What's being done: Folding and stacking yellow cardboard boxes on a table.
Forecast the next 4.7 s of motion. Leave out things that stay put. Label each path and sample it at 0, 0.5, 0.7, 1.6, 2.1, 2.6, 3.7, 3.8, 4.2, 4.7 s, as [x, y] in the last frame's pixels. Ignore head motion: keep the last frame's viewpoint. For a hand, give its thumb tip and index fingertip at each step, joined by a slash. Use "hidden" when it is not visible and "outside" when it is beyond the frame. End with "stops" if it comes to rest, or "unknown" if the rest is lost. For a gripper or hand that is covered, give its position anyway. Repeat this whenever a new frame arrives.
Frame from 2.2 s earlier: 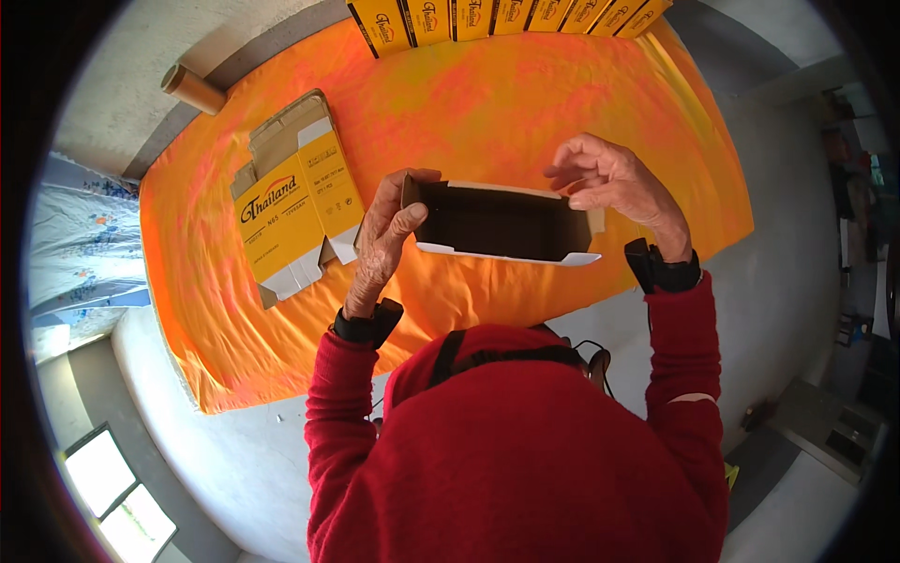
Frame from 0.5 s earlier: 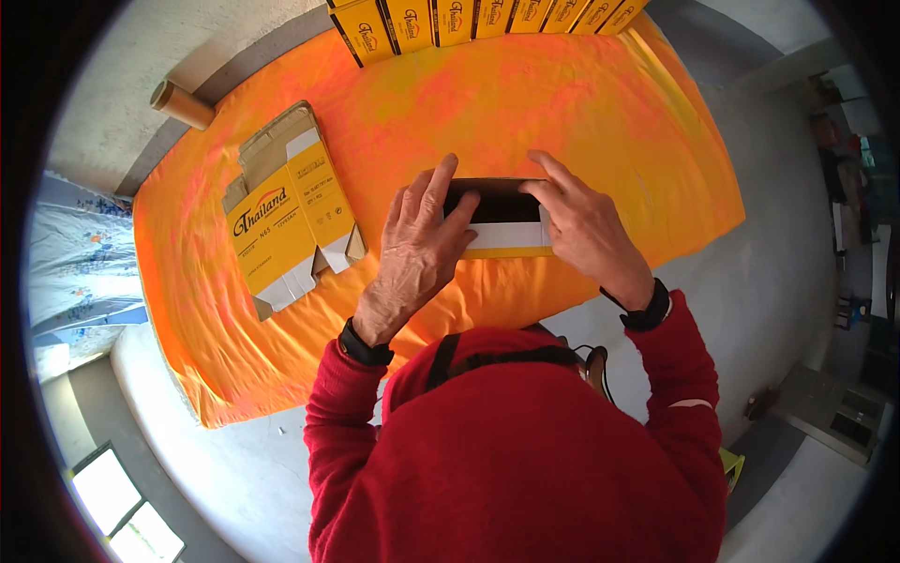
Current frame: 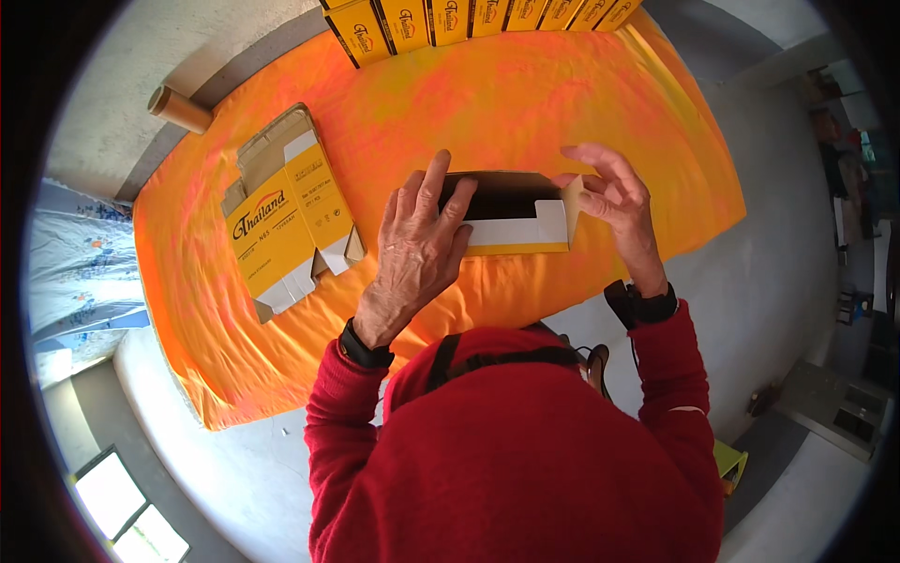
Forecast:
yellow cardboard box: [506, 215] [503, 215] [491, 218] [492, 225] [490, 226] [491, 225] [488, 203] [496, 188] stops
left hand: [458, 226]/[470, 183] [460, 226]/[474, 177] [449, 221]/[428, 164] [448, 224]/[449, 187] [459, 228]/[459, 188] [460, 272]/[469, 194] [455, 233]/[427, 159] [447, 217]/[419, 160] [420, 206]/[428, 186] [418, 191]/[426, 156]
right hand: [591, 183]/[578, 148] [554, 204]/[545, 167] [549, 213]/[540, 175] [527, 222]/[528, 197] [515, 234]/[521, 186] [527, 265]/[521, 191] [544, 250]/[584, 187] [551, 250]/[579, 186] [533, 260]/[543, 187] [528, 247]/[558, 194]

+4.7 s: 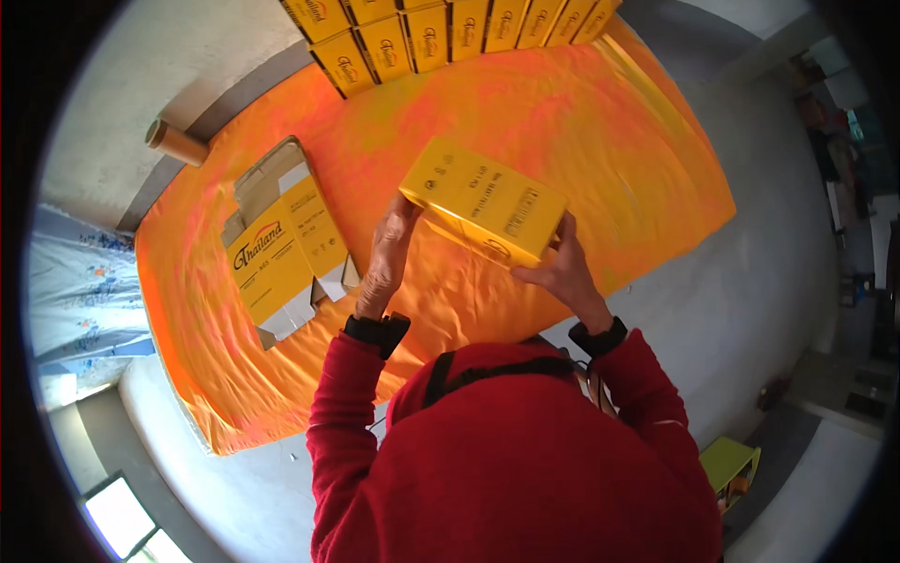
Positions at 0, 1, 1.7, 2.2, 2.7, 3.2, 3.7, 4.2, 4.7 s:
yellow cardboard box: [484, 203] [648, 150] stops
orange tablecloth: [387, 190] [387, 190] [387, 190] [387, 190] [387, 190] [387, 190] [294, 294] [274, 303] [296, 283]
left hand: [407, 218]/[415, 182] [389, 255]/[370, 226] [388, 312]/[380, 298] unknown
right hand: [518, 265]/[543, 211] [634, 197]/[670, 181] [674, 212]/[683, 199] [656, 209]/[670, 199] [669, 213]/[686, 207] [604, 260]/[619, 240] [471, 263]/[472, 235] stops

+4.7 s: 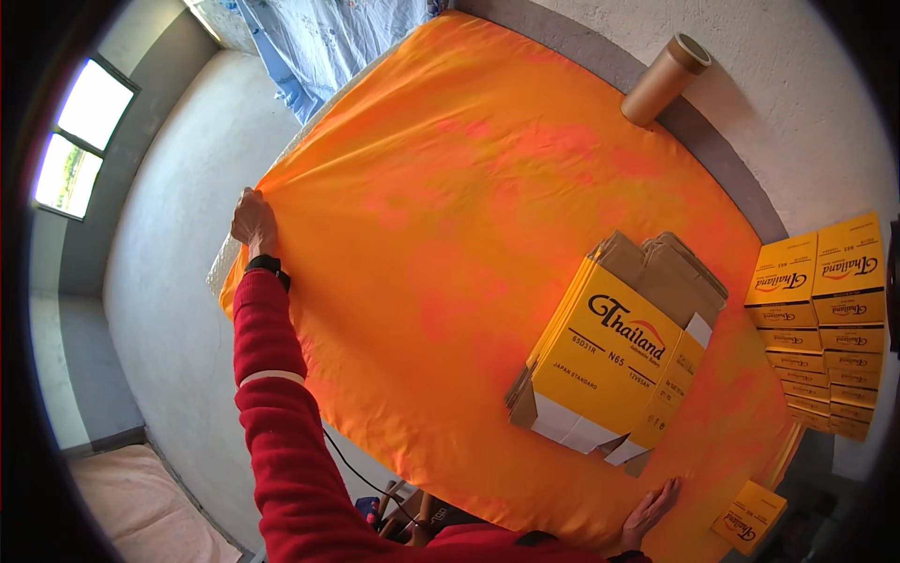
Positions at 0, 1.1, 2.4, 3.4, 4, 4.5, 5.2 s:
yellow cardboard box: [619, 352] [619, 352] [619, 352] [613, 410] [585, 401] [596, 441] [631, 560]
orange tablecloth: [513, 303] [646, 481] stops
left hand: [257, 195]/[253, 201] [406, 205]/[390, 165] [483, 304]/[476, 275] [562, 399]/[570, 363] [533, 403]/[545, 370] [534, 448]/[547, 404] outside/[641, 551]
right hand: [654, 493]/[672, 480] [641, 496]/[664, 482] [652, 503]/[673, 489] [671, 458]/[691, 408] [650, 442]/[671, 403] [657, 492]/[683, 438] outside/[668, 553]

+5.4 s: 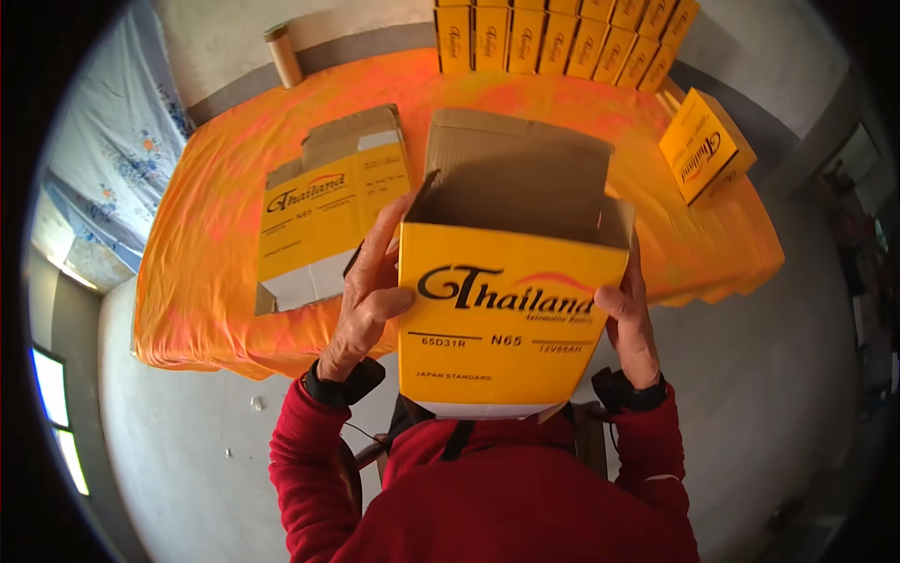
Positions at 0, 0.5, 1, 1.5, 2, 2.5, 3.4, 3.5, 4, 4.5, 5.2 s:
yellow cardboard box: [509, 296] [506, 345] [504, 352] [510, 353] [507, 355] [504, 360] [507, 361] [507, 361] [509, 361] [517, 325] [568, 206]
left hand: [405, 287]/[411, 197] [426, 335]/[429, 290] [421, 344]/[424, 310] [428, 341]/[435, 291] [431, 339]/[424, 282] [427, 326]/[434, 295] [444, 327]/[448, 299] [445, 328]/[457, 302] [463, 351]/[469, 324] [431, 266]/[427, 211] [532, 161]/[512, 118]
right hand: [596, 290]/[607, 215] [575, 334]/[563, 282] [633, 281]/[595, 258] [602, 297]/[585, 295] [587, 326]/[582, 306] [582, 339]/[578, 322] [575, 358]/[575, 317] [575, 355]/[574, 315] [577, 350]/[574, 320] [595, 254]/[579, 241] [685, 173]/[657, 158]

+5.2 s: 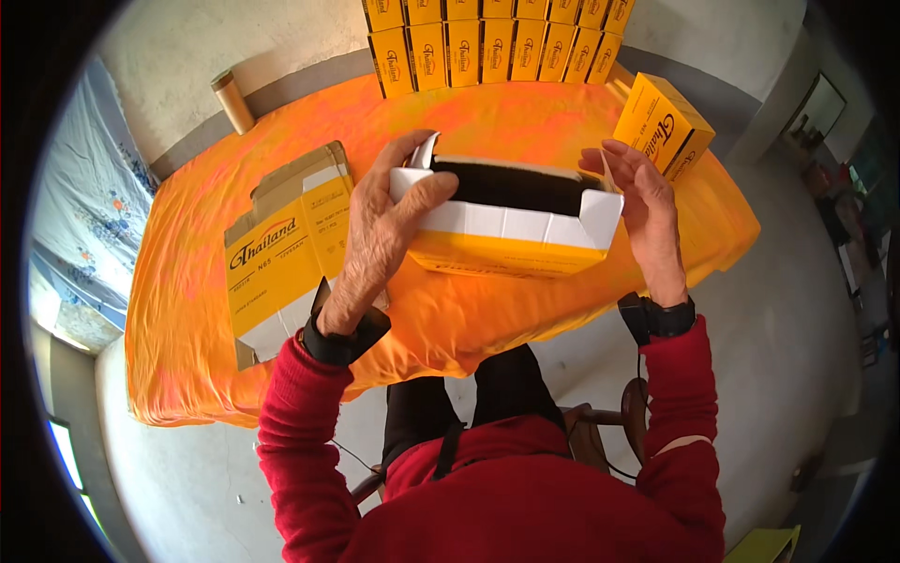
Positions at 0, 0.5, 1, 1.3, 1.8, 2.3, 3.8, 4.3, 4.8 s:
left hand: [451, 187]/[430, 141] [441, 126]/[436, 106] [413, 130]/[425, 117] [438, 156]/[439, 109] [466, 128]/[463, 110] [438, 130]/[443, 103] [468, 232]/[468, 175] [466, 245]/[468, 210] [468, 248]/[466, 206]
right hand: [627, 162]/[597, 150] [611, 155]/[597, 153] [601, 186]/[603, 159] [579, 189]/[579, 153] [567, 192]/[574, 152] [564, 179]/[564, 154] [545, 246]/[538, 178] [550, 247]/[556, 212] [548, 246]/[560, 196]

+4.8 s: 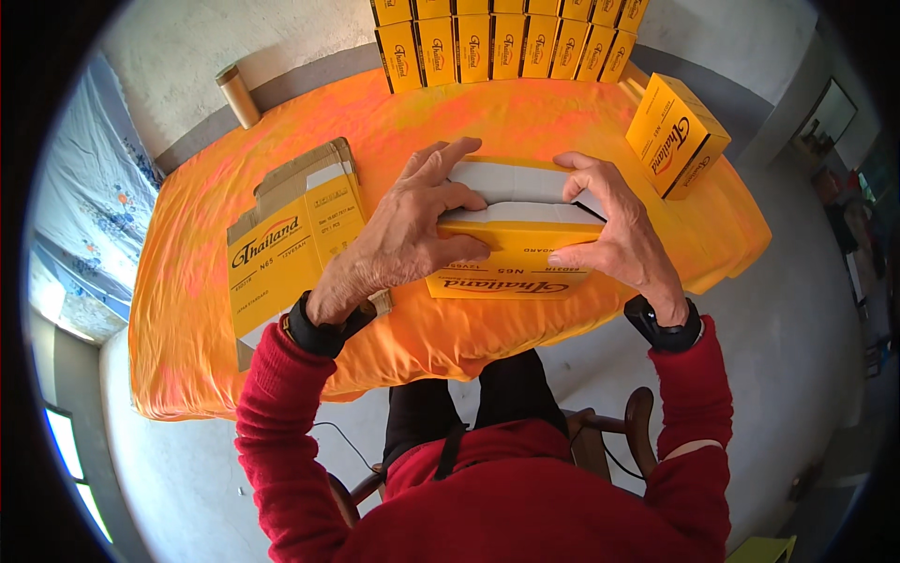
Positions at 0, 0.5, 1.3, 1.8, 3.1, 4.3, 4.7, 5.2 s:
yellow cardboard box: [513, 228] [509, 226] [508, 229] [514, 228] [515, 227] [637, 136] [640, 126] [644, 131]
left hand: [475, 255]/[475, 211] [484, 248]/[480, 204] [478, 222]/[476, 190] [484, 230]/[470, 172] [454, 237]/[430, 150] [639, 192]/[598, 129] [647, 179]/[608, 126] [657, 183]/[615, 132]
right hand: [559, 256]/[574, 204] [562, 259]/[547, 201] [560, 260]/[546, 191] [570, 251]/[587, 161] [553, 284]/[576, 201] [732, 174]/[734, 171] [718, 151]/[694, 138] [715, 159]/[704, 146]

